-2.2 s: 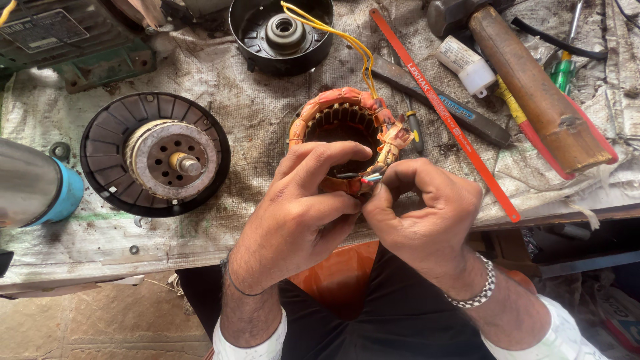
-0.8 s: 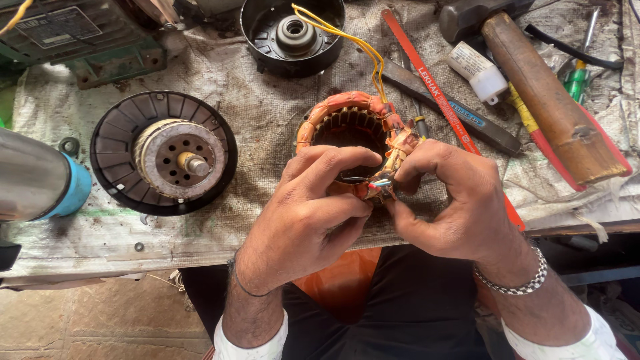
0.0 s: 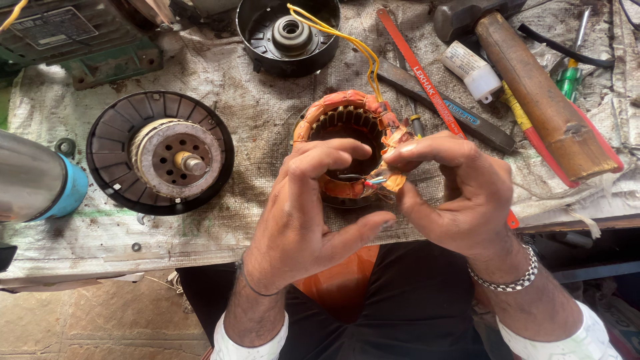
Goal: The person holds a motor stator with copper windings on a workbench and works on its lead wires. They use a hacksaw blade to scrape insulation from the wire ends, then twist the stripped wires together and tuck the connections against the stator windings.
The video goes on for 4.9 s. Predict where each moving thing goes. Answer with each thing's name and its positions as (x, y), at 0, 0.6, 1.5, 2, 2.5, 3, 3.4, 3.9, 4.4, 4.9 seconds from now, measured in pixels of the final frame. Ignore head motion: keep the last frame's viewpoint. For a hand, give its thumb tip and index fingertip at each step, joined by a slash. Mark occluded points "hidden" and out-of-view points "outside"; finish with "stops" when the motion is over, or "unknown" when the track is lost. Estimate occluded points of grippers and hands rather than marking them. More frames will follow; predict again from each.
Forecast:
scrap of orange insulation tape: (396, 182) (395, 152) (394, 99) stops
left hand: (391, 221)/(347, 157) (361, 151)/(357, 144) (372, 191)/(377, 167) (371, 208)/(383, 203) (365, 199)/(359, 170) (363, 193)/(368, 174) (368, 187)/(367, 181) (370, 176)/(368, 174) (372, 185)/(370, 174) (351, 120)/(345, 125)
right hand: (403, 184)/(414, 153) (401, 157)/(418, 152) (456, 140)/(456, 127) (372, 199)/(380, 184) (375, 201)/(393, 173) (388, 190)/(401, 192) (395, 192)/(409, 191) (397, 203)/(416, 199) (394, 196)/(412, 195) (399, 198)/(413, 200)

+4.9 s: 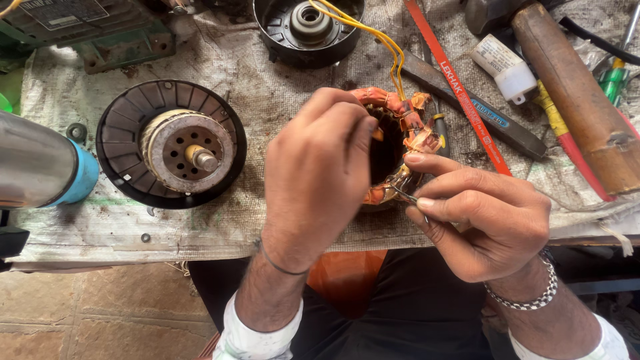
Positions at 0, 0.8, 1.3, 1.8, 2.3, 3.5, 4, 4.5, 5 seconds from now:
motor stator with copper windings and lead wires: (368, 145) (367, 143) (369, 143) (367, 143) (370, 145) (383, 142) (372, 146) (374, 144) (369, 142)
left hand: (370, 118)/(363, 122) (395, 208)/(401, 194) (381, 190)/(380, 180) (378, 173)/(377, 172) (389, 199)/(372, 143) (378, 192)/(359, 135) (389, 196)/(332, 109) (389, 193)/(330, 104) (385, 198)/(333, 103)
right hand: (414, 200)/(430, 204) (399, 219)/(433, 194) (417, 201)/(436, 205) (419, 202)/(444, 210) (460, 175)/(458, 173) (404, 186)/(417, 150) (395, 199)/(414, 153) (411, 198)/(415, 167) (420, 182)/(414, 164)

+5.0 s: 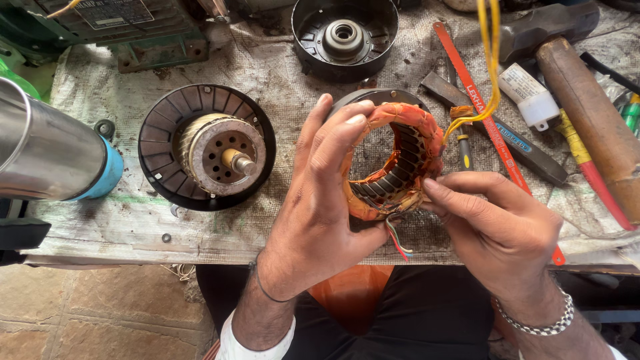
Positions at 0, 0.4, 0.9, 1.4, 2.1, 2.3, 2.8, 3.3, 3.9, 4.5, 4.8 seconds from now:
motor stator with copper windings and lead wires: (391, 158) (389, 157) (392, 164) (395, 173) (387, 169) (387, 164) (394, 167) (391, 163) (387, 154) (393, 151) (394, 153)
left hand: (403, 213)/(367, 118) (408, 212)/(374, 120) (418, 221)/(361, 149) (420, 231)/(354, 164) (410, 221)/(341, 136) (410, 216)/(339, 125) (423, 225)/(362, 130) (417, 221)/(352, 124) (404, 209)/(347, 132) (397, 188)/(360, 129) (407, 193)/(368, 130)
right hand: (437, 200)/(434, 182) (434, 191)/(446, 188) (420, 202)/(447, 200) (456, 200)/(458, 224) (502, 146)/(501, 116) (456, 184)/(489, 132) (459, 182)/(469, 186) (468, 169)/(471, 168) (404, 222)/(451, 160) (415, 208)/(421, 193) (425, 225)/(450, 184)

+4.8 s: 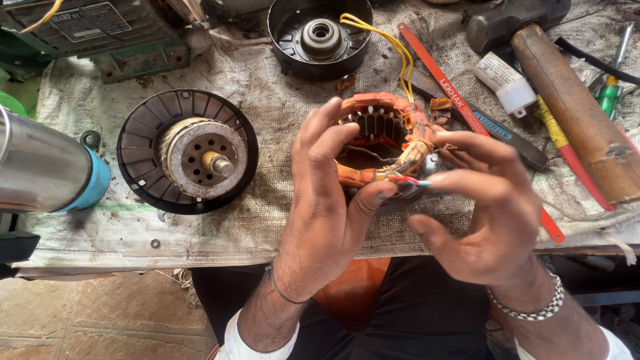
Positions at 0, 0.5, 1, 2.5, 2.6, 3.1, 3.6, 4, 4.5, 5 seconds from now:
motor stator with copper windings and lead wires: (377, 147) (382, 164) (384, 165) (376, 158) stops
left hand: (394, 186)/(350, 126) (411, 226)/(387, 150) (409, 230)/(389, 154) (385, 215)/(394, 210) (390, 202)/(391, 196) (386, 212)/(387, 199) (394, 193)/(384, 190) (391, 193)/(383, 187) (390, 201)/(388, 193) (373, 222)/(379, 210)
right hand: (412, 216)/(433, 174) (427, 192)/(440, 176) (426, 187)/(441, 178) (405, 224)/(421, 217) (404, 222)/(421, 223) (406, 224)/(423, 227) (432, 223)/(445, 234) (452, 224)/(463, 230) (459, 224)/(468, 227) (474, 218)/(475, 215)

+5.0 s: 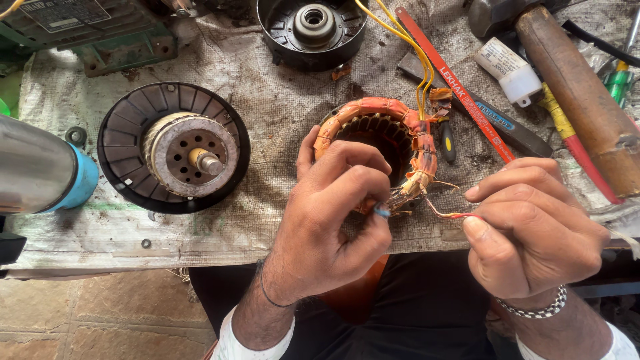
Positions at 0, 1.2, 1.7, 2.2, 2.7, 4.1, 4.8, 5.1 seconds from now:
left hand: (371, 218)/(377, 206) (425, 223)/(423, 209) (405, 220)/(421, 210) (400, 217)/(414, 210) (411, 215)/(412, 206) (387, 172)/(385, 169) (389, 191)/(394, 172) (389, 179)/(387, 170)
right hand: (475, 213)/(476, 209) (475, 210)/(475, 204) (442, 203)/(449, 197) (429, 216)/(446, 207) (422, 216)/(438, 215) (472, 200)/(484, 199) (475, 178)/(484, 188) (434, 229)/(447, 229)

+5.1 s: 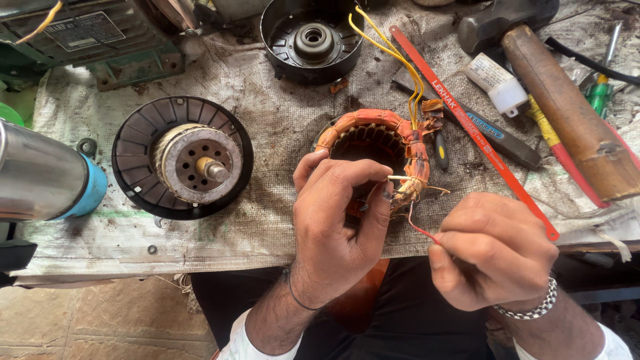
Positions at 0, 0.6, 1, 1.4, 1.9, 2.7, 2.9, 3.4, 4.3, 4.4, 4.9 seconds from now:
left hand: (386, 186)/(384, 177) (385, 183)/(382, 174) (384, 184)/(382, 174) (385, 184)/(383, 175) (383, 190)/(372, 190) (407, 211)/(394, 208) (400, 191)/(384, 192) (389, 191)/(376, 190) (390, 193)/(379, 189) (392, 195)/(383, 188) (420, 225)/(420, 217)
right hand: (431, 234)/(443, 234) (426, 238)/(439, 240) (425, 235)/(439, 237) (436, 232)/(445, 233) (480, 207)/(489, 211) (445, 188)/(462, 181) (436, 195)/(449, 182) (428, 195)/(438, 198) (413, 199)/(424, 197) (418, 196)/(431, 195) (414, 207)/(419, 189)

